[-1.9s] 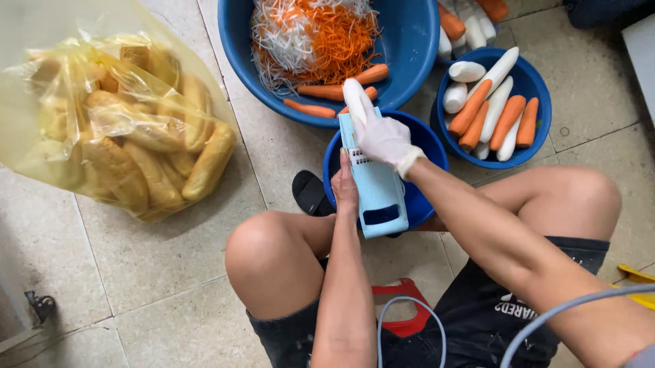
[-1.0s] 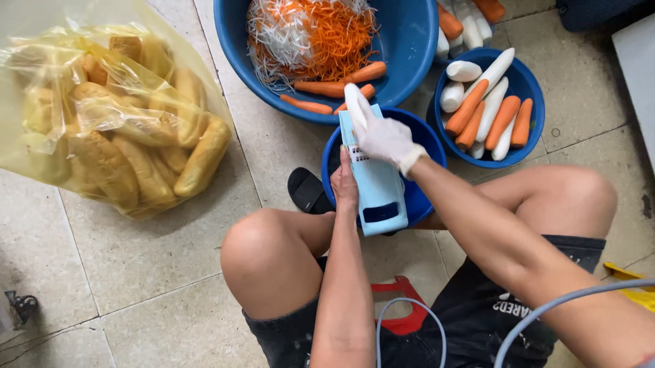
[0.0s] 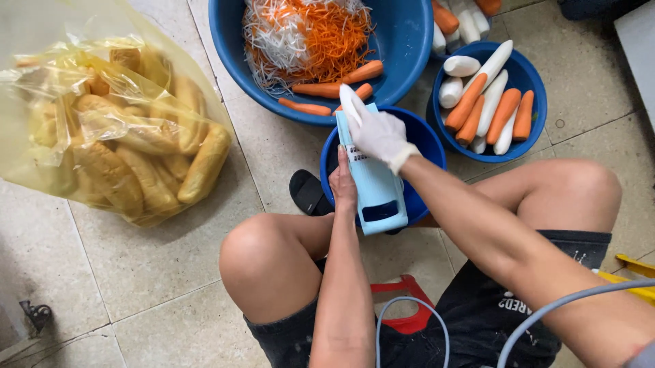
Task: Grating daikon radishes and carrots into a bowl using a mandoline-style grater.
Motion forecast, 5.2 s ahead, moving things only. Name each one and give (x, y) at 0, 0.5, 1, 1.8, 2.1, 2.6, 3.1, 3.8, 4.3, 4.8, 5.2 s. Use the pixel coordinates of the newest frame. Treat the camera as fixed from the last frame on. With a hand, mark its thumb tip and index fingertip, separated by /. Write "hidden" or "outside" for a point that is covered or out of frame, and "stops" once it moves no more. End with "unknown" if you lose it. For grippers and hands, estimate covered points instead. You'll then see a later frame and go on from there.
peeled white daikon piece: (353, 107) (356, 104) (360, 124) (368, 182) (349, 95) (392, 144) (379, 180) (356, 102) (359, 101) (359, 106) (356, 91)
right hand: (355, 124)/(356, 98) (353, 118)/(357, 93) (358, 138)/(359, 110) (371, 183)/(355, 157) (349, 100)/(349, 79) (382, 146)/(381, 147) (377, 194)/(382, 159) (359, 118)/(367, 89) (357, 110)/(362, 87) (355, 111)/(361, 91) (356, 103)/(360, 84)

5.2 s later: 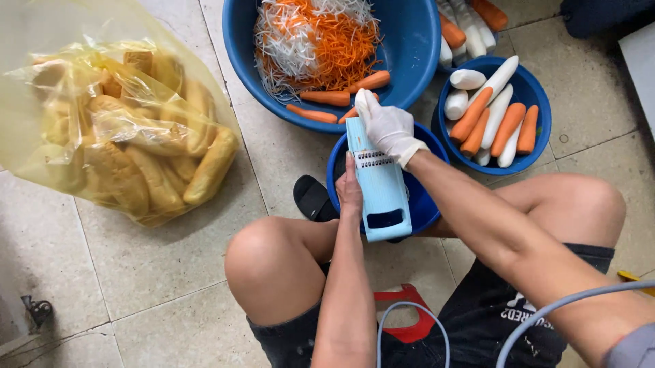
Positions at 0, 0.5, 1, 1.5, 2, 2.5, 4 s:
peeled white daikon piece: (366, 108) (364, 115) (364, 125) (368, 136) (373, 148) (373, 150) (378, 196)
right hand: (366, 120)/(370, 101) (361, 122)/(367, 105) (364, 129)/(369, 120) (366, 139)/(369, 126) (372, 150)/(367, 135) (368, 147)/(368, 142) (382, 206)/(373, 179)

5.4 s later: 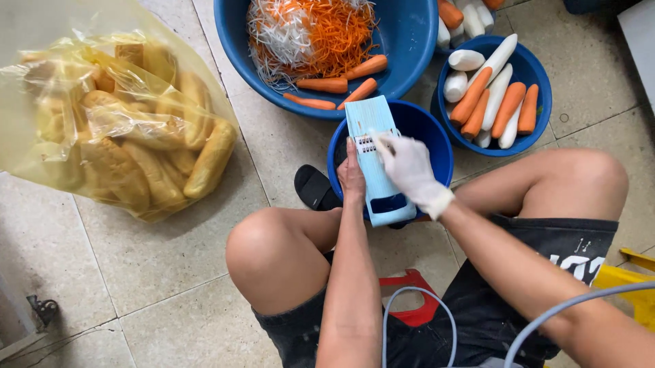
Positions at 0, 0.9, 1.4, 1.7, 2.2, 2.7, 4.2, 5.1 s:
peeled white daikon piece: (381, 145) (363, 108) (372, 122) (393, 163) (371, 95) (438, 91) hidden hidden
long peeled carrot: (471, 96) (471, 96) (471, 96) (471, 96) (471, 96) (471, 96) (427, 15) (485, 94)
left hand: (349, 142)/(368, 153) (349, 143)/(368, 152) (350, 142)/(370, 152) (349, 142)/(370, 152) (354, 140)/(374, 152) (354, 133)/(377, 138) (348, 132)/(363, 132) (337, 136)/(354, 131)
right hand: (376, 140)/(372, 135) (364, 115)/(363, 115) (374, 125)/(370, 121) (386, 158)/(385, 151) (375, 100)/(373, 101) (431, 92)/(431, 85) (434, 0)/outside (475, 112)/(483, 106)

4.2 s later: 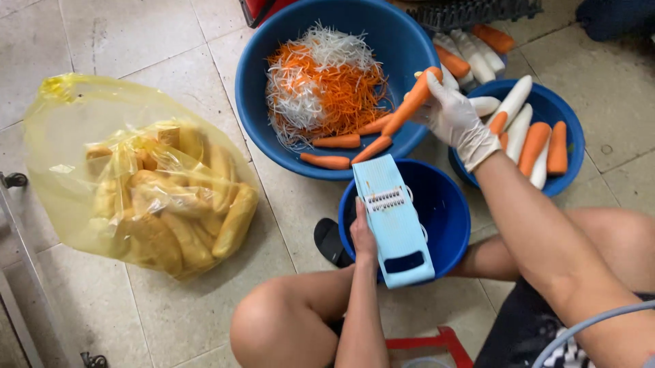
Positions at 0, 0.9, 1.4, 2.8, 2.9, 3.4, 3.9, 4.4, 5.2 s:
light blue mandoline grater: (394, 221) (384, 227) (385, 230) (393, 225) (392, 225) (383, 232) (384, 228) (393, 233) (392, 226)
thick peeled white daikon: (482, 105) (482, 105) (482, 105) (482, 105) (482, 105) (482, 105) (473, 112) (585, 117) (387, 251)
long peeled carrot: (412, 100) (481, 151) stops
thick tapered peeled carrot: (376, 125) (376, 125) (376, 125) (430, 90) (482, 72) (529, 156) (529, 147) stops
left hand: (360, 202)/(377, 198) (350, 207)/(368, 199) (355, 210)/(368, 200) (361, 206)/(382, 202) (360, 205)/(381, 198) (352, 209)/(363, 200) (352, 207)/(368, 200) (363, 206)/(385, 195) (358, 213)/(379, 214)
right hand: (420, 84)/(410, 82) (498, 161)/(505, 153) (487, 127)/(509, 104) (433, 110)/(439, 90) (480, 82)/(474, 74) (510, 148)/(529, 145) (468, 127)/(470, 111) (654, 78)/(596, 64) (391, 272)/(407, 229)

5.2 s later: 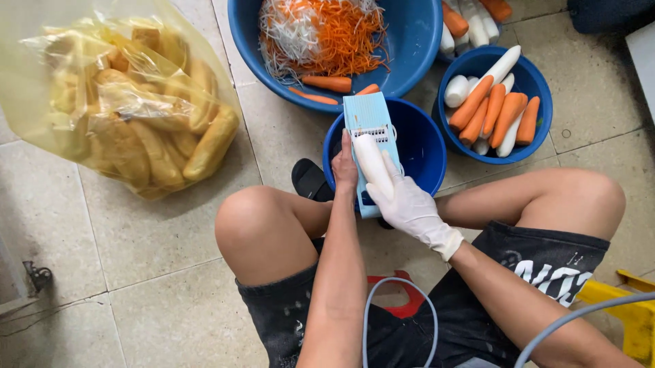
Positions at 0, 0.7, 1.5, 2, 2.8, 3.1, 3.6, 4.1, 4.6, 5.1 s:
thick peeled white daikon: (374, 167) (362, 91) (365, 113) (359, 84) (378, 157) (382, 152) (382, 165) (380, 179) (387, 175) (388, 180)
right hand: (371, 189)/(393, 153) (367, 126)/(378, 93) (373, 140)/(370, 105) (368, 116)/(370, 80) (382, 174)/(388, 138) (395, 169)/(375, 137) (388, 170)/(395, 137) (393, 190)/(372, 157) (400, 187)/(380, 151) (392, 183)/(393, 149)

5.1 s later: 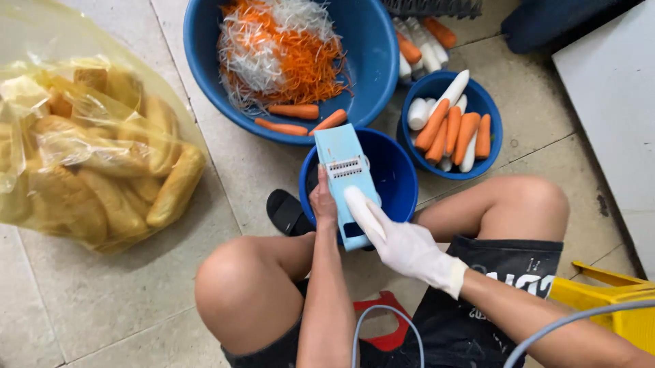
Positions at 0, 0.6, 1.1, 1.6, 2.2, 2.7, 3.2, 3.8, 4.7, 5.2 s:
thick peeled white daikon: (363, 216) (346, 192) (346, 180) (348, 172) (344, 125) (345, 126) (364, 206) (361, 219) (360, 219) (363, 223)
right hand: (368, 218)/(367, 182) (354, 210)/(336, 175) (357, 203)/(338, 166) (351, 189)/(353, 160) (347, 142)/(352, 117) (345, 129)/(345, 106) (369, 228)/(376, 193) (369, 231)/(348, 199) (371, 226)/(349, 196) (372, 229)/(357, 196)

